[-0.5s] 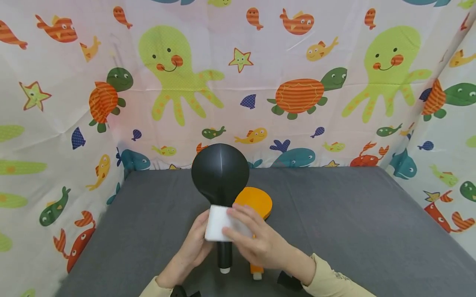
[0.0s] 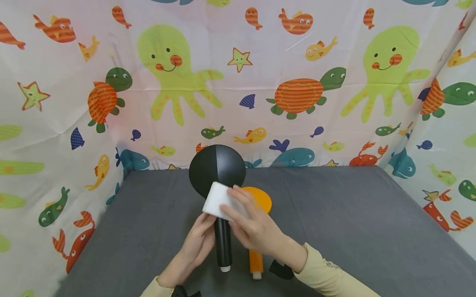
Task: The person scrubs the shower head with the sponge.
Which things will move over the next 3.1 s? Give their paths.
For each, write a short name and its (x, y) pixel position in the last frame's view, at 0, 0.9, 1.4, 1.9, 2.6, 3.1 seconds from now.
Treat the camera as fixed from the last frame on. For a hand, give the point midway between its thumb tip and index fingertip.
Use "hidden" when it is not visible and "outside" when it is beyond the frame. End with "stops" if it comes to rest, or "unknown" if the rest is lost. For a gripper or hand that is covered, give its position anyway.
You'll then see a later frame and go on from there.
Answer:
black shower head: (219, 181) (215, 187) (217, 184) (215, 188) (209, 185) (206, 185)
white sponge: (222, 203) (226, 218) (226, 208) (240, 212) (238, 224) (246, 250)
right hand: (228, 216) (231, 231) (230, 225) (242, 215) (242, 226) (246, 250)

